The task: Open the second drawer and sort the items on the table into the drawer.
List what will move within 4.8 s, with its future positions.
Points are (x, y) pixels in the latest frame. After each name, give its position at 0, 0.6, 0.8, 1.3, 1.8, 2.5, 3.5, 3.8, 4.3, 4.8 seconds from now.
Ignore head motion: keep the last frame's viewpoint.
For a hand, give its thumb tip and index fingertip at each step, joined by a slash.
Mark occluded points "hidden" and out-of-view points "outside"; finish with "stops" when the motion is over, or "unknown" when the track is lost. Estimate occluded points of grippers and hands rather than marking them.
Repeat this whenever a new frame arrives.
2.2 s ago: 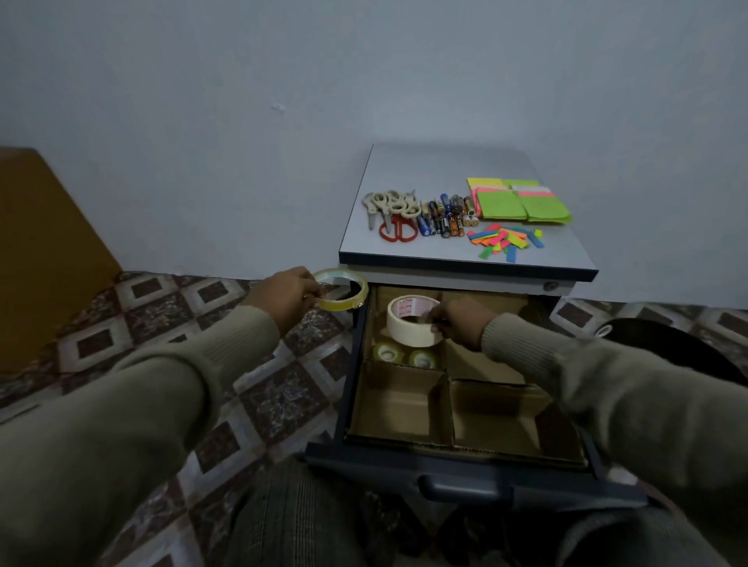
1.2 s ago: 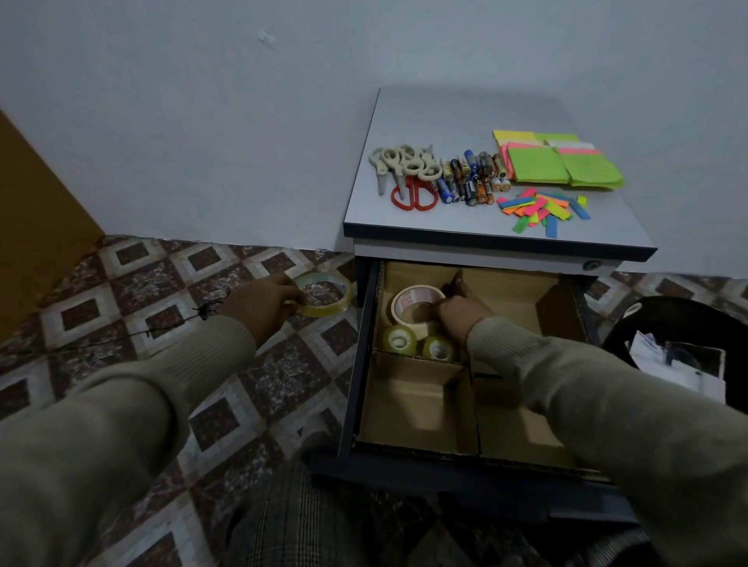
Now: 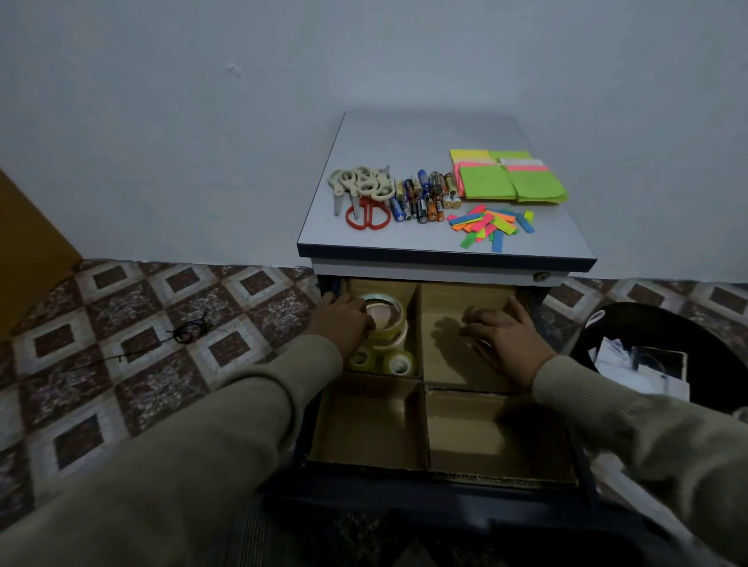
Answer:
left hand: (364, 327)/(374, 318) (374, 332)/(380, 324) (371, 334)/(375, 323) (380, 331)/(376, 321) (375, 307)/(379, 308) (408, 215)/(399, 204) (436, 199)/(429, 164) (439, 195)/(433, 166) (439, 190)/(436, 163) (436, 188)/(431, 155)
right hand: (468, 335)/(454, 322) (465, 337)/(455, 325) (465, 342)/(457, 332) (463, 337)/(451, 324) (457, 317)/(442, 302) (464, 210)/(455, 204) (442, 191)/(437, 165) (440, 194)/(435, 171) (442, 193)/(439, 170) (452, 190)/(447, 164)

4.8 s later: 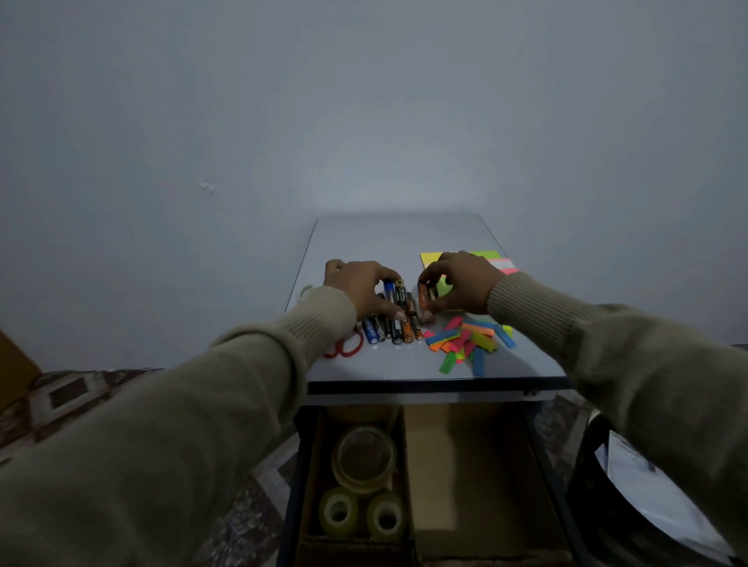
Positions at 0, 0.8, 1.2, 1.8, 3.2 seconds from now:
bunch of blue and black batteries: (392, 292) (322, 500) outside outside outside
bunch of orange and black batteries: (425, 299) (385, 528) hidden hidden hidden
left hand: (407, 309)/(399, 272) (337, 530)/(333, 445) outside/(283, 501) outside/(263, 507) outside/(359, 560)
right hand: (425, 308)/(417, 279) (381, 547)/(369, 474) outside outside/(372, 553) (480, 546)/(456, 508)

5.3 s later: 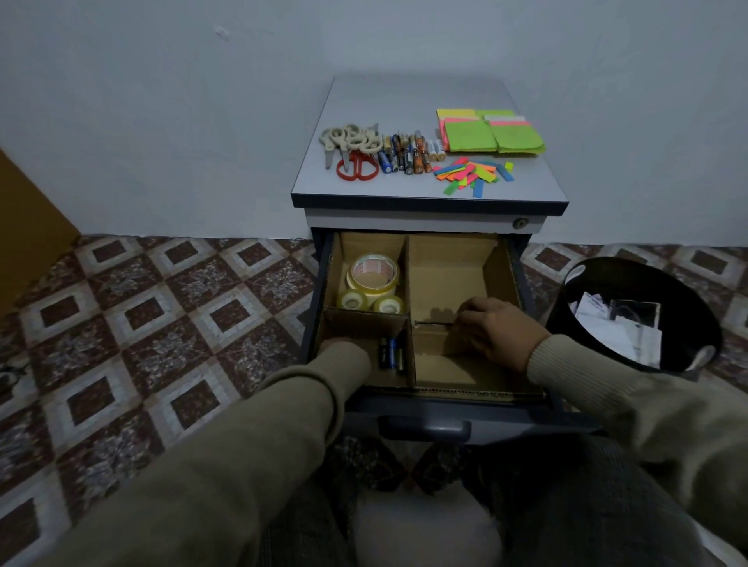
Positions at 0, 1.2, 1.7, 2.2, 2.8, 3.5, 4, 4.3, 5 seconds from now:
bunch of white and grey batteries: (435, 150) (435, 150) (435, 150) (435, 150) (435, 150) (435, 150) (433, 152) (432, 151) (444, 135)
right hand: (461, 333)/(445, 309) (461, 329)/(446, 311) (460, 330)/(446, 312) (454, 324)/(438, 306) (442, 226)/(430, 215) (437, 155)/(436, 125) (430, 158)/(425, 132) (427, 158)/(425, 133) (438, 147)/(438, 121)

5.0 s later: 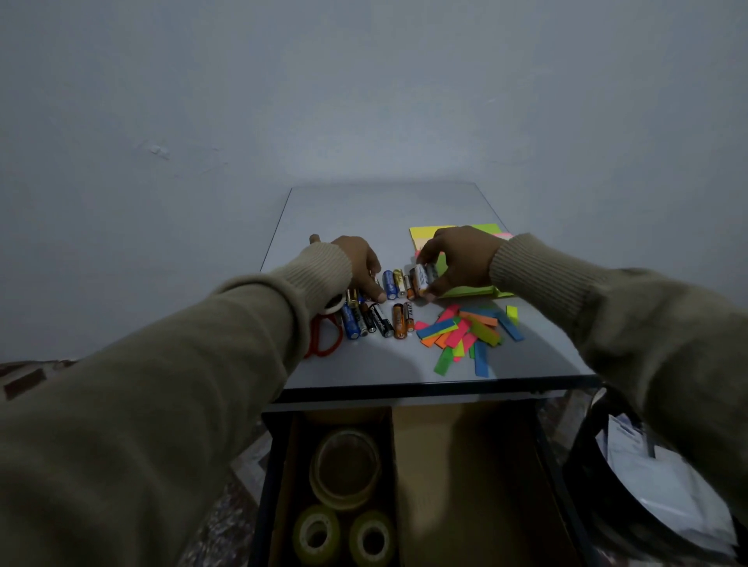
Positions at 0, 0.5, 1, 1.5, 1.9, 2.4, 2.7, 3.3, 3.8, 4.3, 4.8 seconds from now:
bunch of white and grey batteries: (425, 277) (437, 275) (431, 274) (372, 414) outside outside hidden hidden hidden outside outside
bunch of blue and gold batteries: (388, 284) (391, 281) (371, 274) outside outside outside outside outside outside outside outside
left hand: (391, 297)/(378, 265) (400, 297)/(388, 264) (390, 287)/(375, 246) (320, 476)/(317, 386) outside/(259, 494) outside/(231, 514) outside/(230, 517) outside/(229, 525) outside/(238, 526) outside/(317, 556) outside
right hand: (420, 296)/(415, 256) (431, 292)/(426, 253) (427, 294)/(418, 253) (364, 456)/(358, 375) outside outside outside outside outside outside outside

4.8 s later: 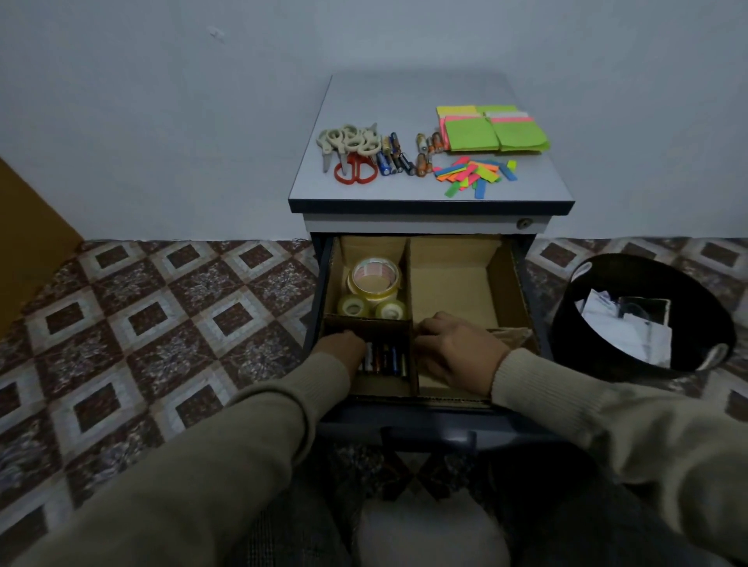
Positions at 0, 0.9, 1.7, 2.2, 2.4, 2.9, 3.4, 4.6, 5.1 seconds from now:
bunch of blue and gold batteries: (353, 345) (362, 360) (349, 365) stops
left hand: (348, 359)/(354, 348) (352, 360)/(365, 338) (357, 262)/(353, 254) (365, 179)/(361, 166) (360, 165)/(357, 157) (361, 156)/(358, 146) (399, 144)/(398, 138) (386, 158)/(387, 137) (393, 173)/(384, 146)
right hand: (420, 355)/(409, 346) (420, 354)/(408, 347) (424, 239)/(411, 225) (422, 146)/(412, 139) (402, 139)/(391, 131) (402, 138)/(393, 136) (411, 139)/(409, 138) (398, 177)/(393, 151) (399, 176)/(396, 154)

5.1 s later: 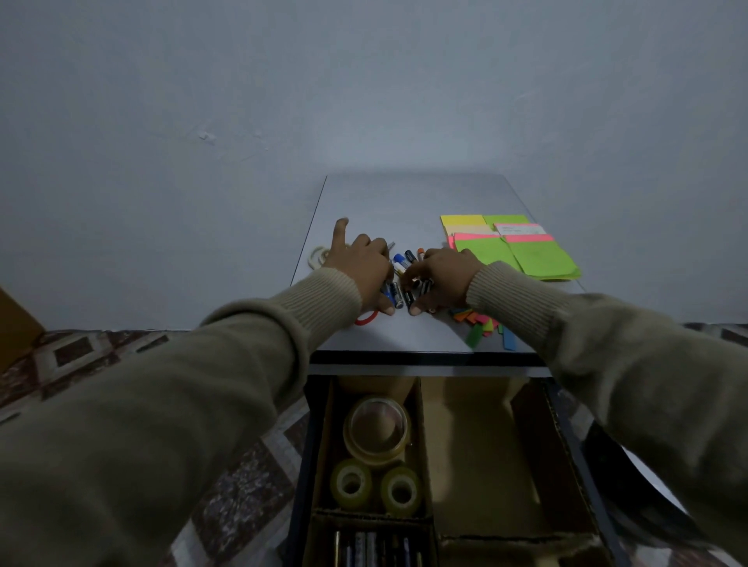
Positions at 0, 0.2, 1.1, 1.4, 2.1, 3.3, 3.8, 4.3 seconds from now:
bunch of black batteries: (415, 291) (420, 285) (455, 262) (456, 260) (449, 256) outside outside outside
bunch of blue and dark batteries: (400, 261) (400, 261) (409, 264) (414, 266) (409, 253) (254, 540) (237, 549) (228, 546)
left hand: (398, 305)/(386, 268) (400, 308)/(386, 269) (426, 283)/(387, 251) (426, 279)/(391, 255) (422, 272)/(403, 236) (284, 543)/(276, 470) (265, 548)/(259, 472) (255, 547)/(250, 475)
right hand: (406, 309)/(400, 278) (413, 304)/(403, 273) (449, 275)/(445, 247) (448, 273)/(444, 243) (444, 276)/(437, 242) outside/(328, 538) (339, 553)/(324, 517) outside/(358, 528)

